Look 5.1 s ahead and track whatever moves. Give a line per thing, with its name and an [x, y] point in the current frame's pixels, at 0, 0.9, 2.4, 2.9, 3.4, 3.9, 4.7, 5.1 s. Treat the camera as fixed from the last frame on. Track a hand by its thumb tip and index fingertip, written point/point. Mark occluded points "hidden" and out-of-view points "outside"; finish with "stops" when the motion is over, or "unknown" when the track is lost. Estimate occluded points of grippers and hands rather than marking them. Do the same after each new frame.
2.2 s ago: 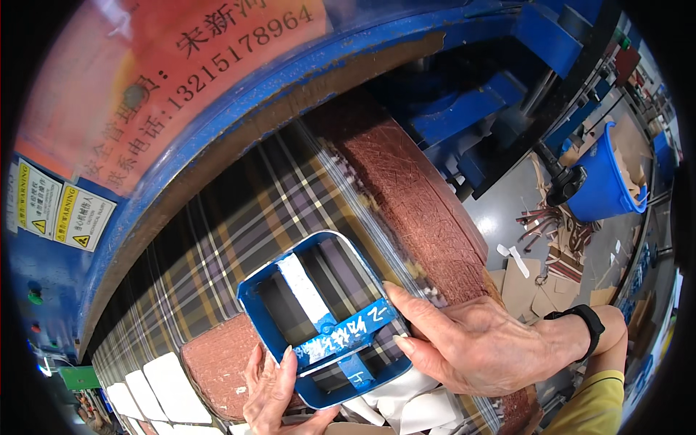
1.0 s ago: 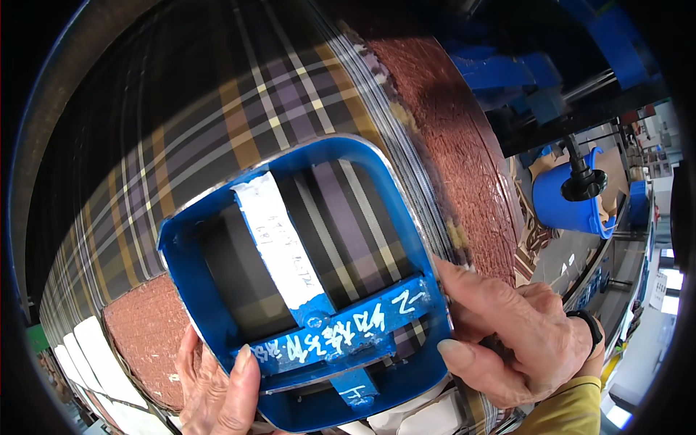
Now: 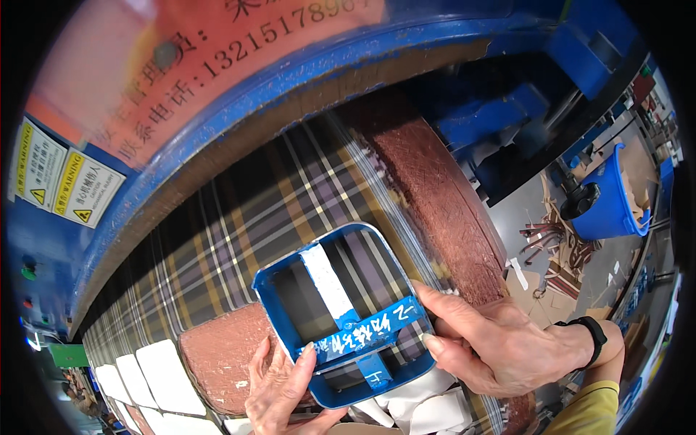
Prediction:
left hand: [337, 398]/[307, 343] [339, 397]/[311, 343] [336, 376]/[308, 329] [343, 381]/[311, 330] [348, 411]/[322, 353] [329, 404]/[305, 355] stops
right hand: [437, 350]/[421, 280] [436, 351]/[421, 284] [419, 357]/[427, 333] [424, 363]/[423, 328] [432, 311]/[419, 251] [429, 299]/[421, 258] [425, 324]/[410, 248] [422, 323]/[410, 253]

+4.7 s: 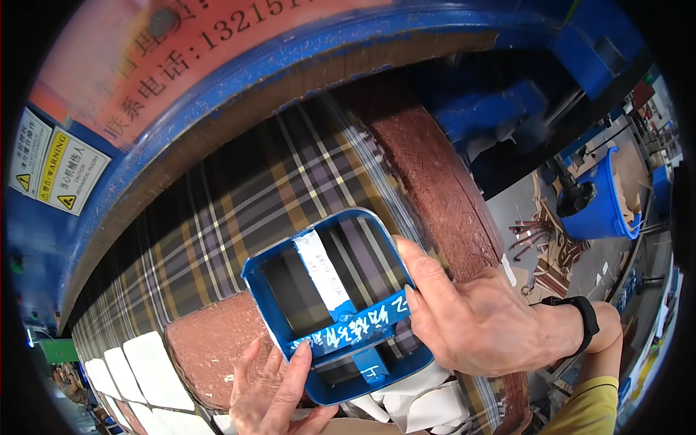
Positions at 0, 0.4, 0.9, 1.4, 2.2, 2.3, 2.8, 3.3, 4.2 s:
blue metal cutting die: [337, 307] [335, 309] [337, 306] [337, 306] [340, 303] [341, 300] [339, 302] [339, 300] [348, 260]
left hand: [321, 397]/[299, 345] [321, 395]/[300, 347] [322, 395]/[300, 343] [324, 395]/[300, 344] [322, 399]/[296, 345] [321, 399]/[295, 345] [325, 397]/[299, 343] [324, 387]/[306, 334] [329, 326]/[295, 263]
right hand: [421, 317]/[409, 238] [419, 316]/[409, 243] [419, 314]/[410, 237] [418, 316]/[406, 239] [432, 383]/[440, 269] [431, 379]/[437, 273] [421, 351]/[427, 274] [424, 352]/[421, 262] [569, 401]/[600, 369]

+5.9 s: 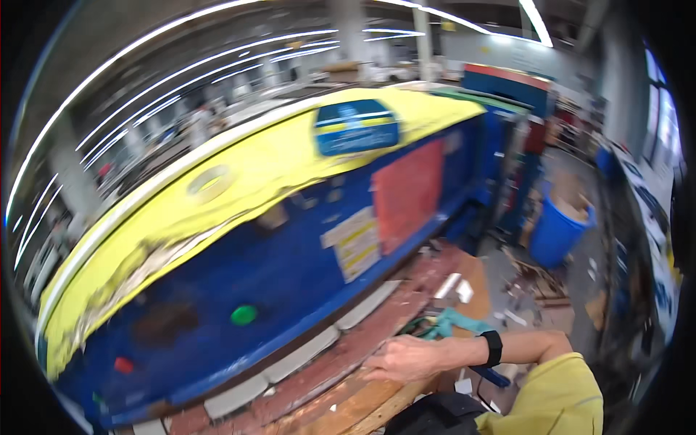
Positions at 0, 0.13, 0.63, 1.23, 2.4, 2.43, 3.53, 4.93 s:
green-handled scissors with teal strap: [413, 331] [413, 331] [413, 331] [413, 331] [466, 381] [466, 372] [444, 100] hidden
sliding wooden press table with red cutting board: [326, 375] [333, 351] [304, 360] [316, 361] [347, 368] stops
left hand: outside/[246, 425] outside/[316, 421] [296, 406]/[293, 410] [306, 417]/[302, 422] outside/[319, 434] outside [361, 431]/[341, 422] [407, 316]/[364, 276]
right hand: [371, 380]/[374, 364] [384, 386]/[390, 375] [361, 384]/[368, 372] [378, 397]/[381, 387] [473, 393]/[470, 386] [474, 386]/[472, 379] [463, 111]/[460, 99] [390, 293]/[389, 290]

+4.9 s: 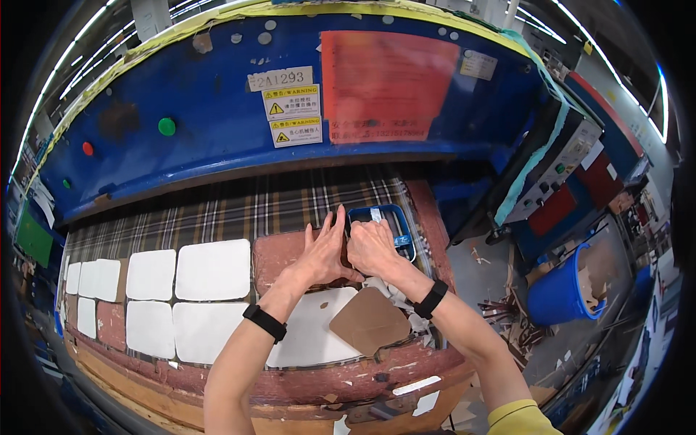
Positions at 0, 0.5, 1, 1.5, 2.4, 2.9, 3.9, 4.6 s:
blue metal cutting die: [386, 232] [439, 215] [417, 262] [374, 302] [385, 296] stops
cut brown cardboard piece: hidden [420, 211] [396, 253] [337, 320] [277, 342] stops
cut white sheet piece: hidden hidden hidden hidden [362, 279] [365, 281] [363, 288] [301, 313]
left hand: [359, 283]/[337, 207] [364, 271]/[350, 213] [410, 273]/[388, 247] [349, 314]/[339, 288] [369, 299]/[344, 275] [373, 298]/[354, 279] [366, 315]/[350, 286] [358, 310]/[333, 285]
right hand: [355, 244]/[358, 239] [447, 194]/[447, 207] [423, 246]/[417, 260] [376, 284]/[371, 300] [389, 278]/[389, 296] [393, 278]/[385, 293] [391, 278]/[389, 294] [393, 276]/[383, 292]

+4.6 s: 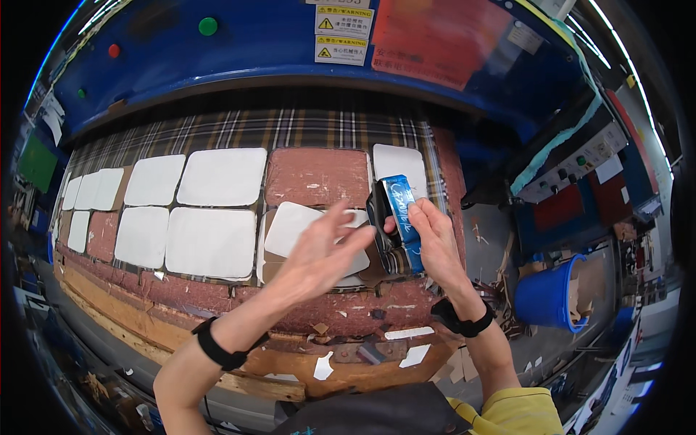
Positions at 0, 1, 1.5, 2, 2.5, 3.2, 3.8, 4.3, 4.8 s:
blue metal cutting die: [399, 223] [397, 216] [177, 52] outside hidden hidden hidden hidden hidden
cut plaid fabric piece: [377, 215] [237, 213] [71, 251] [71, 257] [72, 264] [120, 368] outside outside outside
left hand: [371, 232]/[346, 206] [227, 238]/[234, 217] [63, 259]/[66, 235] [70, 293]/[71, 281] [66, 279]/[68, 258] [128, 369]/[79, 343] outside outside outside
right hand: [412, 204]/[398, 220] [403, 198]/[406, 216] [176, 97]/[195, 67] outside [116, 63]/[135, 46] [128, 362]/[122, 359] outside outside outside

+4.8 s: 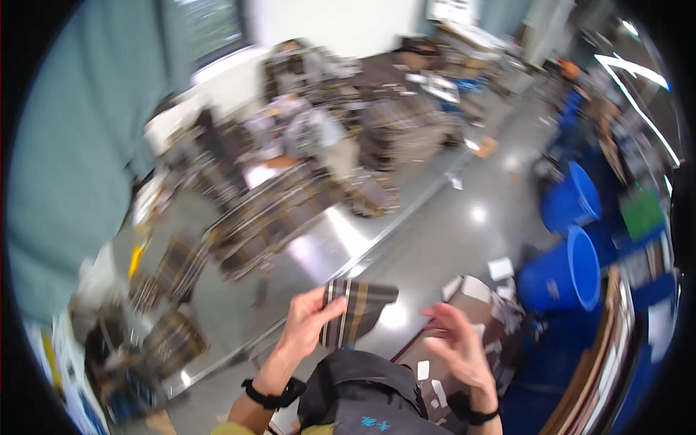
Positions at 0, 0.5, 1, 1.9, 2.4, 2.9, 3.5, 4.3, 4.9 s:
cut plaid fabric piece: [355, 311] [482, 295] [457, 145] hidden hidden hidden hidden hidden hidden
left hand: [345, 300]/[351, 291] [485, 275]/[485, 271] [454, 143]/[454, 141] [612, 186]/[623, 178] unknown
right hand: [428, 340]/[437, 312] [490, 297]/[486, 292] [547, 292]/[539, 293] [559, 308]/[551, 308] [547, 424]/[542, 421] unknown

